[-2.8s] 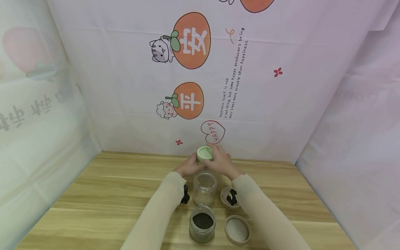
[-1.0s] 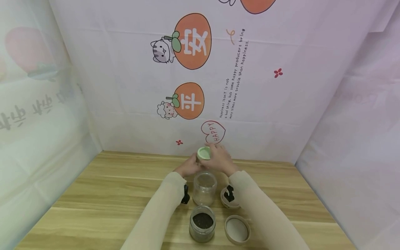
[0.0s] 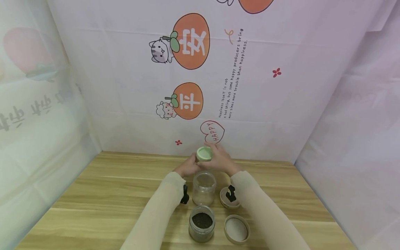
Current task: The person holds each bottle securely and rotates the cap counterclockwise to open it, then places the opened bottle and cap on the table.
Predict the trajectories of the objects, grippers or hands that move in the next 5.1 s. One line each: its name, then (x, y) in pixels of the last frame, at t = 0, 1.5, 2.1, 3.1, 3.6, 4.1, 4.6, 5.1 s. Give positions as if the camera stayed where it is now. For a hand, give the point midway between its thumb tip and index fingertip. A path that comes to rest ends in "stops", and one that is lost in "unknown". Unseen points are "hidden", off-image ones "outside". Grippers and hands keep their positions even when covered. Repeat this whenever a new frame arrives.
light green jar lid: (204, 153) (206, 147) (206, 148) (219, 150) (226, 152) (229, 158) (230, 162) (227, 167)
right hand: (205, 153) (207, 146) (207, 148) (219, 149) (226, 151) (232, 156) (234, 161) (231, 166)

